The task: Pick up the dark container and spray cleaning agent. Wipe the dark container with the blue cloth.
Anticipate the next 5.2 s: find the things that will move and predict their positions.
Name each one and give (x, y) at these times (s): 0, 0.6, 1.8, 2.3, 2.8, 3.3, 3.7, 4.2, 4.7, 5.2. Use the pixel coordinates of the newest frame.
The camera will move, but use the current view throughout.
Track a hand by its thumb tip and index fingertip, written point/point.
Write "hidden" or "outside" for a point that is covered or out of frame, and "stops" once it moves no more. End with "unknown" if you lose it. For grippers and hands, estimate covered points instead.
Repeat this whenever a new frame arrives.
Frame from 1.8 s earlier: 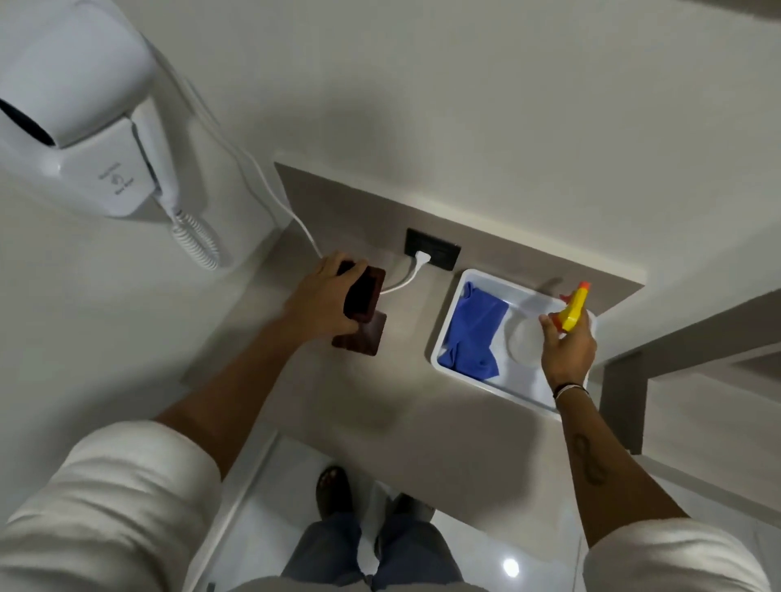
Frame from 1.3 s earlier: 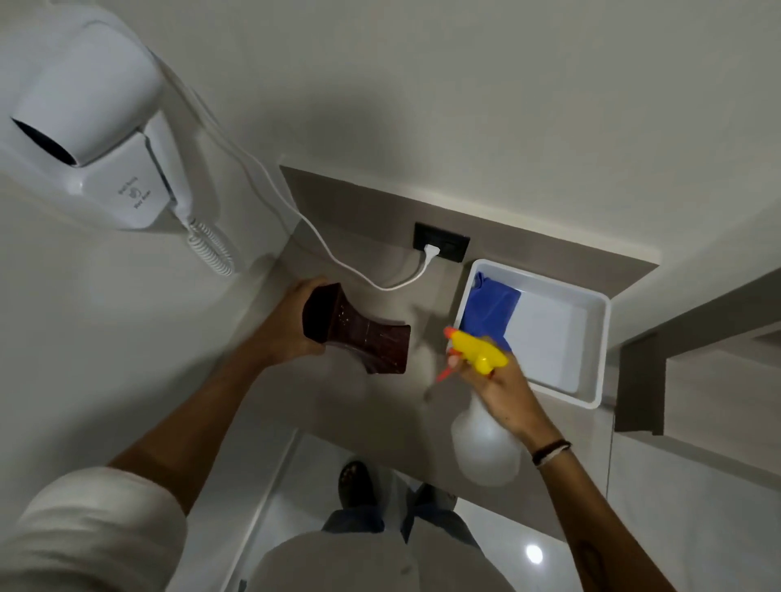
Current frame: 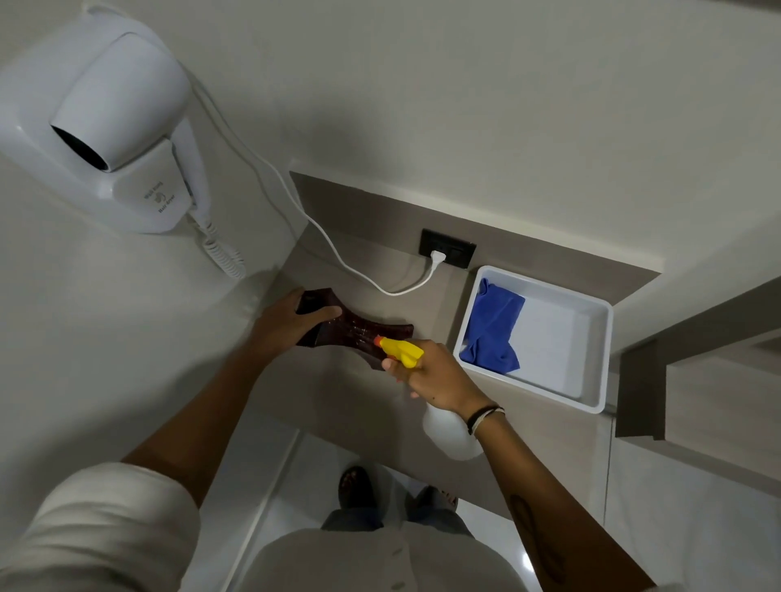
dark red vase-shaped container: (351, 331) (353, 337) (353, 334) (360, 326) (348, 344) (362, 346) (383, 327) stops
white spray bottle with yellow nozzle: (443, 414) (452, 419) (447, 425) (462, 430) (438, 417) (465, 421) (555, 329) (558, 332) stops
blue cloth: (493, 326) (493, 326) (493, 326) (493, 326) (493, 326) (493, 326) (493, 326) (493, 326) (489, 311) (496, 302)
left hand: (340, 307)/(324, 299) (335, 363)/(322, 295) (346, 306)/(318, 312) (344, 359)/(324, 288) (350, 313)/(312, 332) (359, 307)/(318, 331) (395, 340)/(367, 285) (375, 359)/(383, 291) (374, 359)/(385, 295) (373, 357)/(378, 292)
right hand: (385, 357)/(387, 355) (396, 357)/(400, 348) (386, 363)/(395, 356) (408, 366)/(421, 374) (379, 358)/(388, 357) (421, 358)/(426, 355) (568, 296)/(592, 276) (560, 310)/(608, 299) (469, 328)/(489, 293) (486, 327)/(496, 291)

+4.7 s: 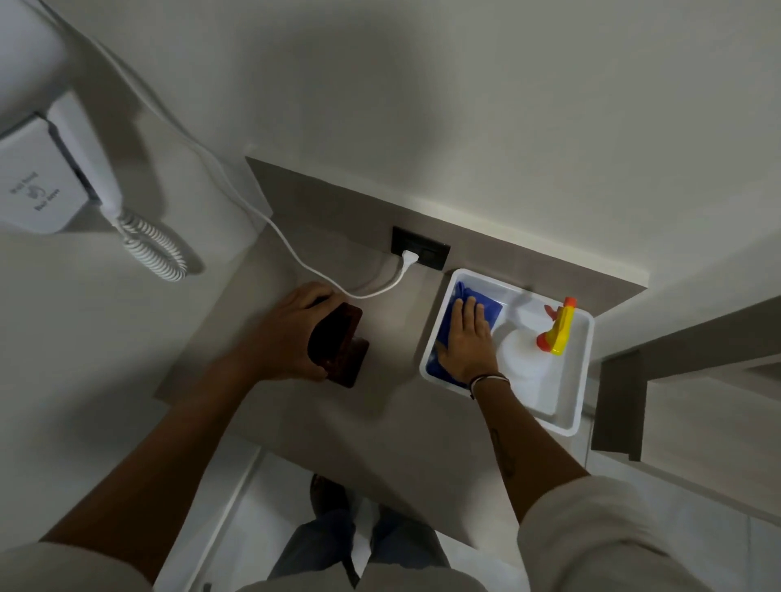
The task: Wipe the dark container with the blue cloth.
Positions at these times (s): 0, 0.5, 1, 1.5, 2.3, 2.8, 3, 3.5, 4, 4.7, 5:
dark red vase-shaped container: (339, 343) (333, 344) (300, 352) (324, 350) (286, 353) (288, 355) (283, 358) (317, 354) (278, 365) (283, 364) (283, 360)
blue cloth: (461, 321) (471, 310) (360, 363) (285, 352) (382, 369) (374, 360) (349, 351) (277, 357) (306, 347) (371, 367) (323, 351)
left hand: (325, 377)/(341, 303) (323, 376)/(332, 302) (283, 393)/(267, 321) (269, 396)/(258, 332) (271, 372)/(253, 334) (277, 399)/(256, 321) (273, 400)/(255, 333) (272, 399)/(251, 345) (269, 403)/(253, 347) (272, 402)/(238, 318) (267, 405)/(251, 335)
right hand: (439, 338)/(463, 300) (458, 337)/(471, 298) (369, 382)/(374, 335) (290, 407)/(288, 346) (388, 372)/(388, 337) (380, 359)/(380, 325) (353, 375)/(362, 332) (282, 407)/(279, 354) (327, 391)/(308, 343) (377, 359)/(372, 335) (330, 375)/(333, 329)

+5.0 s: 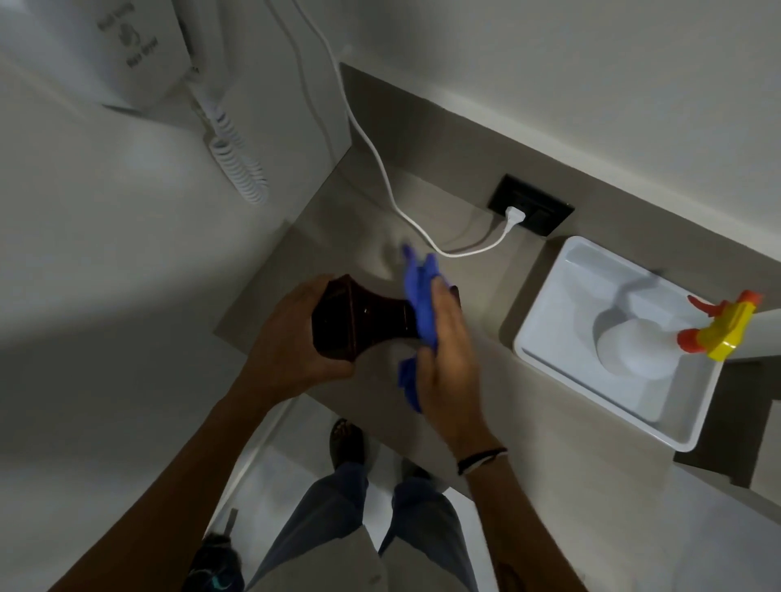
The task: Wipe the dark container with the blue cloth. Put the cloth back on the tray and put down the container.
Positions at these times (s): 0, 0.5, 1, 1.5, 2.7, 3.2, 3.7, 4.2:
dark red vase-shaped container: (378, 317) (416, 335) (356, 340) (389, 329) (385, 324) (410, 325) (433, 294) (436, 293)
blue cloth: (422, 312) (368, 323) (384, 323) (469, 354) (443, 318) (466, 361) (526, 347) (580, 293)
left hand: (359, 367)/(340, 282) (365, 383)/(344, 307) (358, 388)/(334, 308) (364, 314)/(329, 268) (371, 372)/(341, 287) (390, 359)/(374, 270) (410, 326)/(440, 246) (425, 325)/(434, 230)
right hand: (427, 342)/(440, 288) (368, 384)/(374, 322) (405, 382)/(391, 326) (476, 342)/(474, 314) (439, 378)/(450, 321) (480, 376)/(485, 333) (538, 360)/(556, 316) (551, 317)/(575, 283)

